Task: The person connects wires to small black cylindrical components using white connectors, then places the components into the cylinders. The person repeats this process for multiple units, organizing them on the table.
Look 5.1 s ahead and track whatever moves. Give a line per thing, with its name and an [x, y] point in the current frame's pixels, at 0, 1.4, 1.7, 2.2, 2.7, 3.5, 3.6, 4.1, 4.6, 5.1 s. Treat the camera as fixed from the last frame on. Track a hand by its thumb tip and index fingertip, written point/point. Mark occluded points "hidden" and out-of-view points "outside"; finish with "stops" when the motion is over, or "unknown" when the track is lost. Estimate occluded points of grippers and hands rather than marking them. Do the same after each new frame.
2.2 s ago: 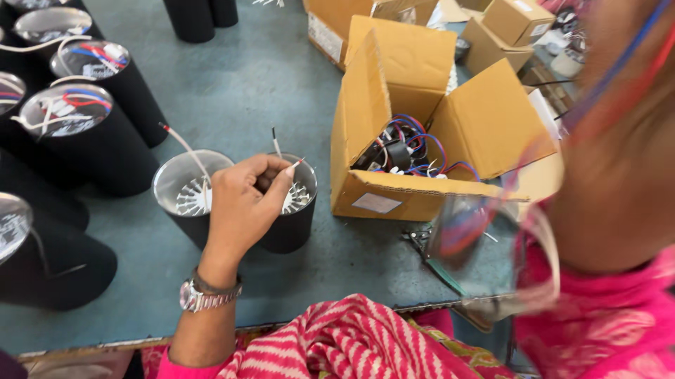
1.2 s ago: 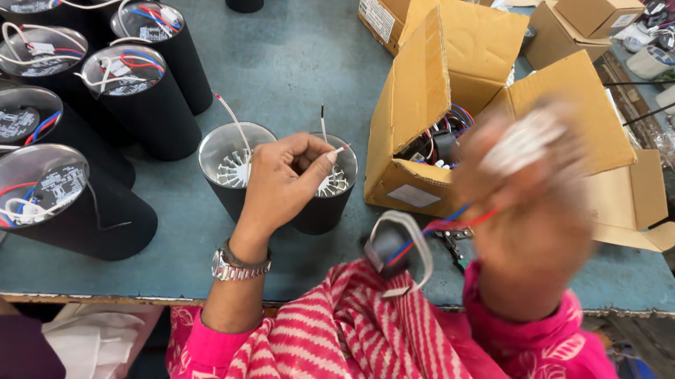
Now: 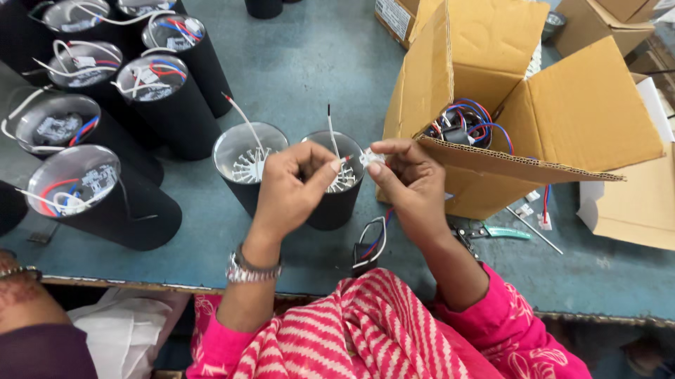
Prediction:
round black driver with wires: [366, 258] [369, 260] [369, 267] [369, 266] [368, 267] [367, 263] [366, 263] [367, 268] [379, 270] [580, 268]
left hand: [336, 163]/[334, 168] [327, 146]/[321, 132] [334, 141]/[343, 128] [343, 183]/[345, 175] [348, 183]/[346, 179] [351, 183]/[346, 181] [351, 182]/[347, 181] [303, 191]/[296, 168] [349, 211]/[331, 202] [324, 220]/[305, 188]
right hand: [372, 169]/[375, 151] [375, 176]/[370, 166] [374, 179]/[370, 161] [376, 174]/[370, 156] [374, 183]/[370, 164] [365, 186]/[373, 160] [364, 185]/[372, 164] [390, 227]/[408, 179] [372, 286]/[371, 232] [607, 293]/[583, 181]

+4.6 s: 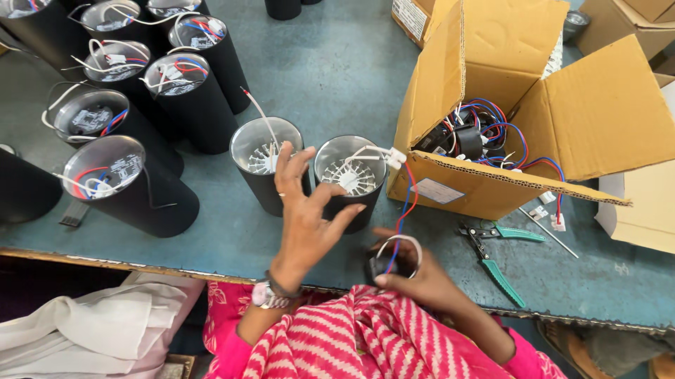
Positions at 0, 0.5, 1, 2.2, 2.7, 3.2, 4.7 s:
black cylindrical lamp housing: [350, 189] [350, 189] [350, 189] [331, 212] [356, 212] [348, 213] [355, 216]
round black driver with wires: [387, 265] [583, 258] outside outside outside outside [402, 206]
left hand: [359, 206]/[341, 196] [334, 213]/[317, 181] [370, 235]/[347, 210] [347, 239]/[332, 193] [381, 238]/[365, 226] [362, 236]/[343, 214] [362, 184]/[371, 168]
right hand: [381, 282]/[381, 229] [613, 286]/[593, 176] outside outside outside outside [404, 239]/[382, 182]

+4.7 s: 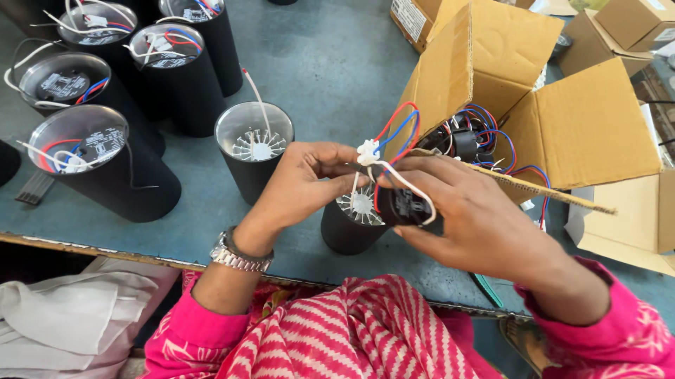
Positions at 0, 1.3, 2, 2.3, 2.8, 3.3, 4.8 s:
round black driver with wires: [404, 203] [366, 210] stops
left hand: [358, 180]/[368, 164] [350, 196]/[357, 181] [293, 135]/[311, 158] [274, 154]/[302, 166] [382, 273]/[369, 258] [442, 324]/[451, 306] [360, 183]/[357, 157]
right hand: [400, 237]/[383, 178] [359, 199]/[362, 178] [367, 173]/[368, 158] [364, 178]/[362, 170] [367, 193]/[349, 178] [388, 194]/[368, 176] [389, 182]/[386, 171]

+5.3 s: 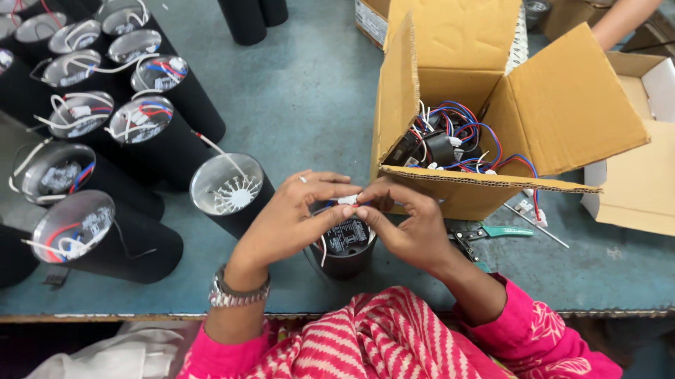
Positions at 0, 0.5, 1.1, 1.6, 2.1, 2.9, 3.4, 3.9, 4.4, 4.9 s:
left hand: [349, 212]/[356, 193] [336, 223]/[340, 205] [334, 230]/[338, 216] [343, 236]/[339, 222] [345, 235]/[339, 225] [350, 223]/[342, 211] [324, 215]/[321, 203] [323, 211]/[318, 211] [321, 207]/[314, 205] [321, 194]/[322, 190]
right hand: [359, 212]/[362, 201] [350, 214]/[350, 204] [359, 204]/[352, 199] [358, 218]/[357, 216] [358, 223]/[356, 218] [358, 214]/[358, 209] [365, 193]/[363, 189] [367, 190]/[364, 187] [369, 203]/[360, 192] [358, 201]/[355, 190]

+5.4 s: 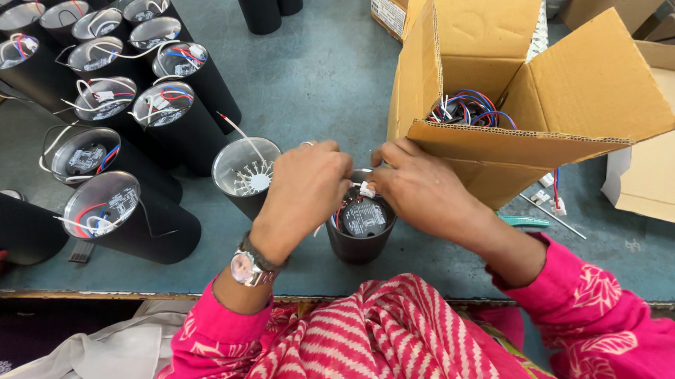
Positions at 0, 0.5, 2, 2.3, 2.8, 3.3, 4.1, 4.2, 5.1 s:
black cylindrical lamp housing: [246, 177] [246, 177] [246, 177] [252, 181] [293, 217] [301, 226] stops
round black driver with wires: hidden hidden hidden hidden hidden hidden [498, 149] [523, 122] [436, 187]
left hand: [346, 184]/[342, 181] [294, 193]/[291, 182] [304, 229]/[288, 217] [279, 192]/[197, 153] [328, 245]/[246, 222] [274, 212]/[255, 193] [278, 198]/[261, 175] [282, 197]/[271, 178] [290, 184]/[291, 165]
right hand: [374, 190]/[371, 183] [384, 188]/[391, 190] [328, 188]/[304, 173] [328, 201]/[310, 193] outside/[610, 361] [600, 213]/[612, 198] [586, 73]/[594, 51] outside unknown

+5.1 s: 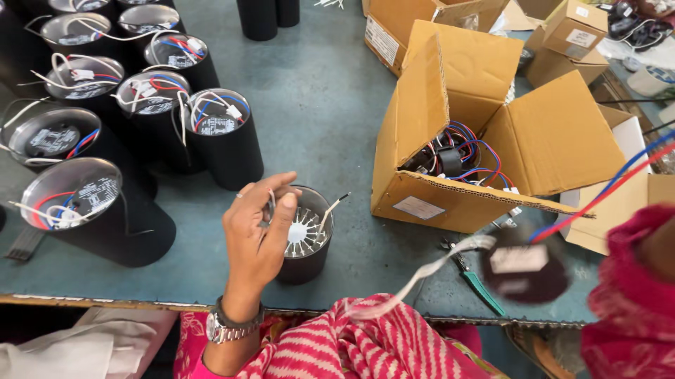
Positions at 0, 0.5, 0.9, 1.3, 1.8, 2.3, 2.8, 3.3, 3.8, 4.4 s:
round black driver with wires: [427, 211] [378, 243] [379, 235] [383, 229] [382, 226] [382, 225] [381, 226] [385, 232] [384, 235] [383, 228]
left hand: [289, 194]/[290, 175] [275, 185]/[277, 176] [304, 188]/[306, 181] [312, 189]/[312, 188] [311, 189]/[311, 187] [321, 191]/[314, 190] [320, 189]/[315, 190] [344, 214]/[348, 204] [337, 213]/[334, 209] [342, 223]/[338, 219]

